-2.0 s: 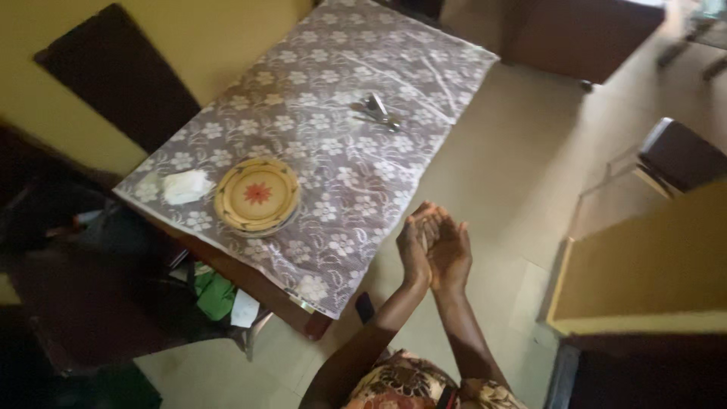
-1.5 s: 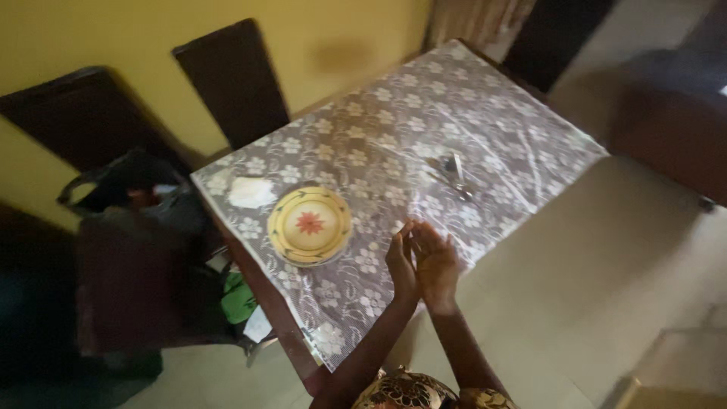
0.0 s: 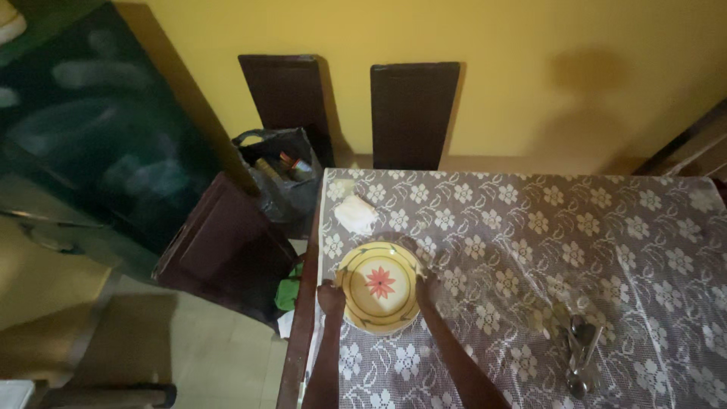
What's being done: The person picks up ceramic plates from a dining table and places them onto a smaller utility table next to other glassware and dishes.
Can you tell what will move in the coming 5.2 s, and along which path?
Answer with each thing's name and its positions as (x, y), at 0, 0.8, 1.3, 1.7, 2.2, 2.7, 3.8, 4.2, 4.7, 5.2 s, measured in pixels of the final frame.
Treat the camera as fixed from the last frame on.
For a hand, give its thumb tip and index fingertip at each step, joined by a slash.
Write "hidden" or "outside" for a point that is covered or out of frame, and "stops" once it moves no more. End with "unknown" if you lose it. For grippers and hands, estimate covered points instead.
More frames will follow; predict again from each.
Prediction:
yellow-rimmed plate with red flower: (381, 285) (360, 299) (254, 375) outside outside outside outside outside outside outside
left hand: (339, 283)/(331, 278) (301, 309)/(302, 295) outside outside outside outside outside outside outside outside
right hand: (416, 266)/(424, 257) (406, 276)/(399, 270) (280, 333)/(260, 346) outside outside outside outside outside outside outside

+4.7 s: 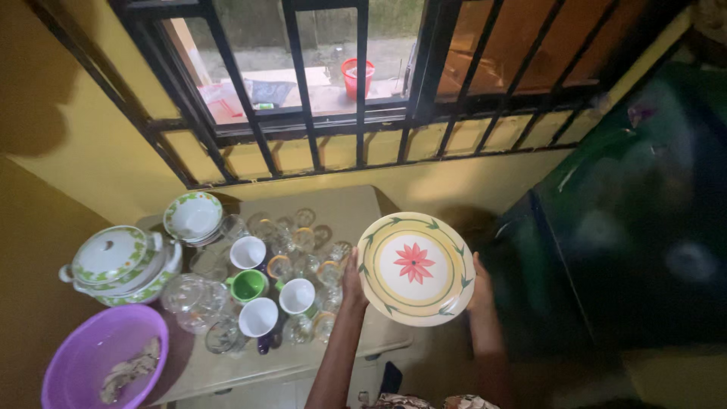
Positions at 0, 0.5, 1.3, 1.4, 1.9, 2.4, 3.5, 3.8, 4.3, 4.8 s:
yellow-rimmed plate with red flower: (415, 267) (410, 227) (340, 198) (340, 198) (342, 193) (335, 196) (305, 274) (305, 274) (305, 274) hidden
left hand: (355, 250)/(372, 244) (360, 208)/(365, 210) (312, 181)/(306, 185) (316, 175)/(307, 180) (318, 171)/(308, 185) (312, 172)/(309, 183) (221, 306)/(233, 282) (183, 366)/(189, 335) outside outside
right hand: (476, 251)/(451, 247) (458, 209)/(438, 206) (363, 176)/(359, 178) (362, 175)/(358, 179) (353, 154)/(360, 165) (343, 167)/(362, 166) (269, 277)/(242, 277) (228, 323)/(197, 327) outside outside

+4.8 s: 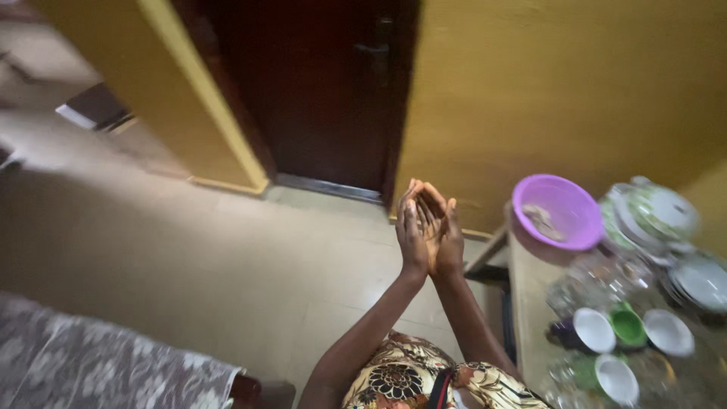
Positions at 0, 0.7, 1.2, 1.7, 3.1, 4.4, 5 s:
left hand: (408, 204)/(421, 187) (235, 192)/(246, 171) (201, 186)/(204, 168) (128, 215)/(122, 202) outside outside outside
right hand: (454, 203)/(426, 188) (278, 165)/(253, 169) (233, 151)/(207, 164) (149, 171)/(128, 191) outside outside outside

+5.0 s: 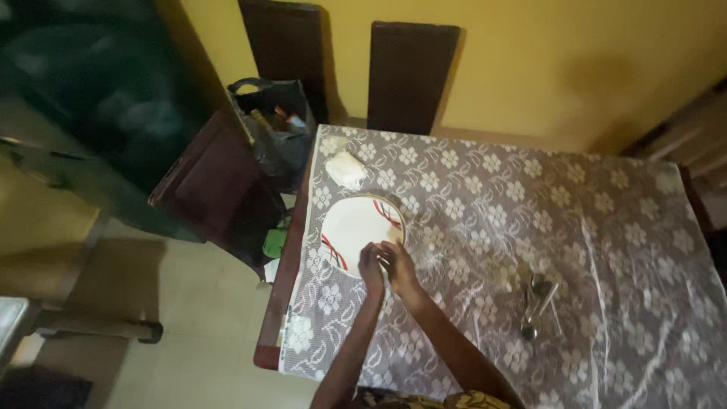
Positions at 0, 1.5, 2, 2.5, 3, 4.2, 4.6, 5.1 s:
white squarish plate with red and black stripes: (361, 234) (358, 257) (350, 270) (334, 307) (274, 397) outside outside outside
left hand: (373, 245)/(374, 240) (324, 274)/(319, 268) (289, 294)/(304, 275) (265, 381)/(281, 349) outside outside outside outside
right hand: (399, 238)/(381, 239) (387, 237)/(394, 237) (401, 236)/(384, 239) (380, 268)/(352, 272) (287, 376)/(255, 402) outside outside outside

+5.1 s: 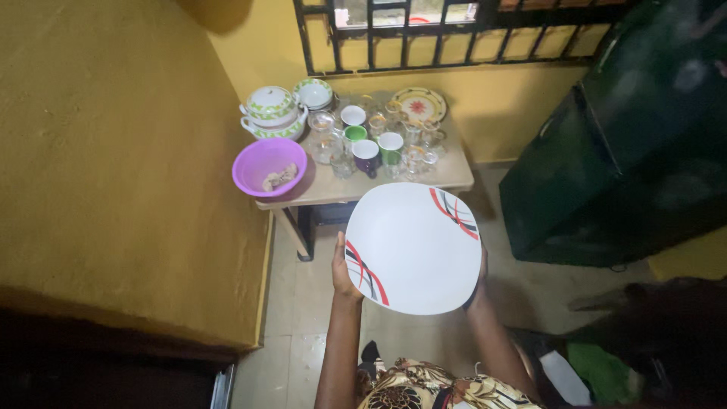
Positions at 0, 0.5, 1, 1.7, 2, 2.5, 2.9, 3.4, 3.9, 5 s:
white squarish plate with red and black stripes: (412, 248) (413, 224) (432, 191) (469, 161) (473, 152) (446, 136) (437, 120) (436, 99) (423, 92) (404, 104)
left hand: (340, 235)/(366, 223) (344, 205)/(368, 195) (372, 173)/(389, 168) (418, 140)/(427, 139) (428, 130)/(438, 130) (406, 109)/(420, 108) (399, 94)/(409, 94) (406, 79)/(409, 85) (401, 86)/(399, 90) (385, 89)/(380, 90)
right hand: (469, 232)/(445, 224) (472, 213)/(454, 203) (498, 182)/(481, 170) (526, 140)/(512, 132) (520, 133)/(510, 125) (492, 117)/(479, 114) (480, 102)/(468, 97) (473, 70)/(456, 73) (451, 46)/(443, 58) (429, 87)/(433, 87)

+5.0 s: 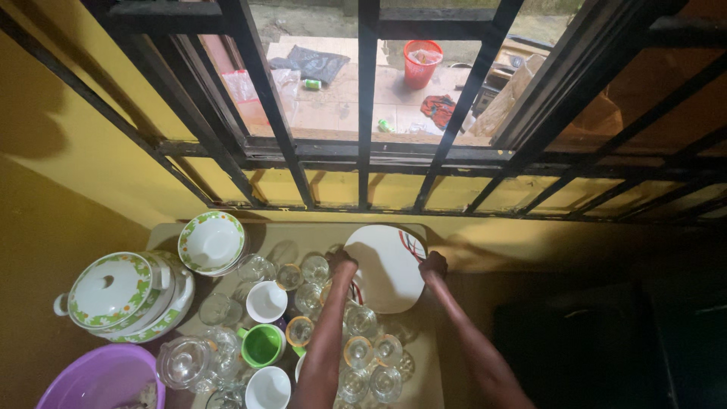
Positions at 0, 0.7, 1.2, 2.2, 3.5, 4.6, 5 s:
white squarish plate with red and black stripes: (384, 268) (377, 260) (376, 315) (376, 315) hidden hidden hidden
left hand: (352, 257)/(346, 251) (347, 247)/(340, 247) (330, 298)/(325, 287) outside unknown
right hand: (422, 259)/(428, 258) (415, 253)/(421, 254) (360, 292)/(354, 287) outside unknown

